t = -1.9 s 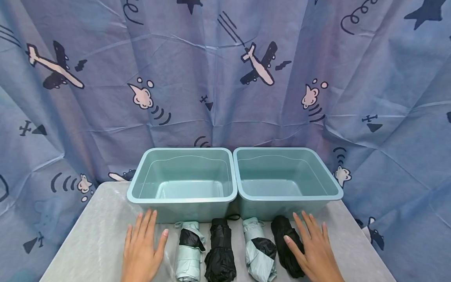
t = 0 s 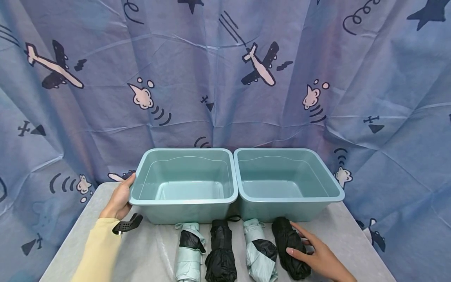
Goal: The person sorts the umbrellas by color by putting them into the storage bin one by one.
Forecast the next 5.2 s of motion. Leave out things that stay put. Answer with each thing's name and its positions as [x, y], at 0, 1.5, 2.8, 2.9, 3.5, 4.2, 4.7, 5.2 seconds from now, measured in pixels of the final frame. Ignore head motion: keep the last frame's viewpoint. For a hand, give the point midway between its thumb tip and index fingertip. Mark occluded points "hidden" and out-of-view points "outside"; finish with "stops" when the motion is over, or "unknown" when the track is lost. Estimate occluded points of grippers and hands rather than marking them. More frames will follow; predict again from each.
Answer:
black folded umbrella: [290, 248] [294, 248] [201, 183] [187, 177] [165, 178] [160, 181] [152, 182] [151, 183]
right hand: [295, 233] [293, 233] [205, 170] [193, 164] [171, 165] [165, 169] [156, 173] [156, 176]

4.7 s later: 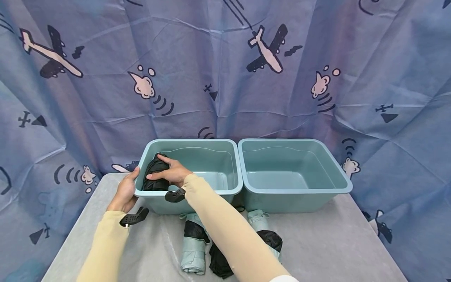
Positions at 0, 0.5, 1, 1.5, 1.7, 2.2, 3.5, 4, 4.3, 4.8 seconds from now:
black folded umbrella: [156, 175] [155, 175] [155, 175] [157, 176] [157, 177] [159, 178] [168, 183] stops
right hand: [160, 165] [160, 168] [160, 169] [162, 170] [162, 170] [163, 170] [166, 167] [183, 163] [197, 165] [229, 177]

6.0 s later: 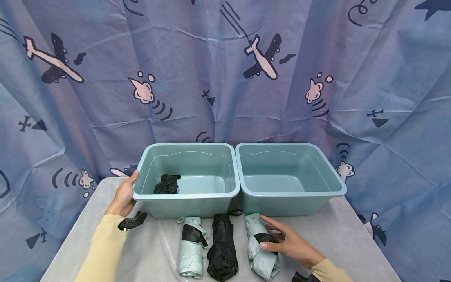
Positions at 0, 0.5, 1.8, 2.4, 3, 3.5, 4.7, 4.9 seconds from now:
mint folded umbrella with black patch: [262, 246] [260, 247] [268, 239] [271, 191] [264, 168] [255, 171] [252, 179] [252, 179]
right hand: [268, 227] [256, 236] [268, 223] [273, 179] [267, 157] [258, 163] [253, 178] [253, 178]

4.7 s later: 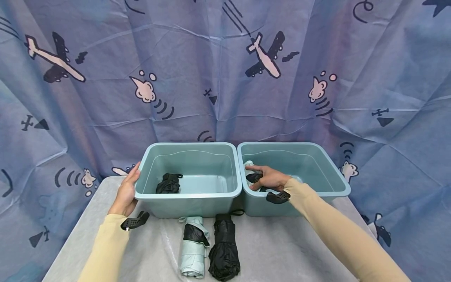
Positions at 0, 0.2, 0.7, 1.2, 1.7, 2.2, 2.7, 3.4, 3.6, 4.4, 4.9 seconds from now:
black folded umbrella: [225, 247] [225, 247] [225, 247] [225, 247] [225, 247] [225, 247] [225, 247] [222, 246] [221, 246] [224, 249] [215, 240]
right hand: [255, 178] [255, 178] [254, 177] [257, 168] [257, 173] [248, 203] [237, 228] [221, 235] [219, 235] [220, 236] [211, 227]

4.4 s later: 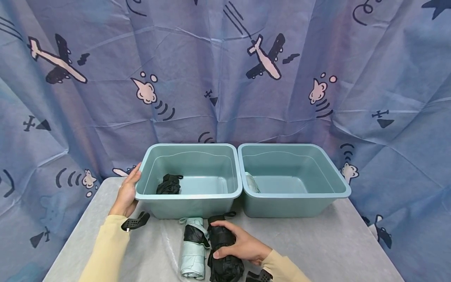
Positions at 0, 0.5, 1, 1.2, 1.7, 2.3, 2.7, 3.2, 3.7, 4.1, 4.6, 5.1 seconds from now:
black folded umbrella: [224, 250] [215, 240] [201, 193] [196, 182] [188, 169] [185, 173] [184, 174] [182, 175] [181, 176] [180, 177] [180, 182] [180, 183]
right hand: [220, 237] [212, 228] [199, 179] [194, 166] [188, 153] [185, 161] [183, 163] [181, 166] [182, 169] [183, 171] [184, 176] [185, 176]

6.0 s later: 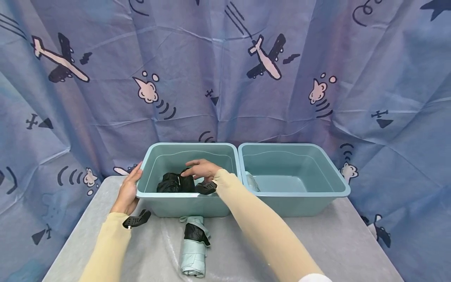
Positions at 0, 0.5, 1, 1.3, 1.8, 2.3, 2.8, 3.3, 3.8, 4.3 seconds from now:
mint folded umbrella with black band: [194, 246] [194, 246] [194, 246] [194, 246] [194, 246] [194, 246] [192, 246] [194, 246] [203, 247] [222, 245]
right hand: [191, 169] [191, 169] [204, 188] [211, 212] [207, 231] [194, 238] [191, 240] [194, 241] [202, 238] [222, 234]

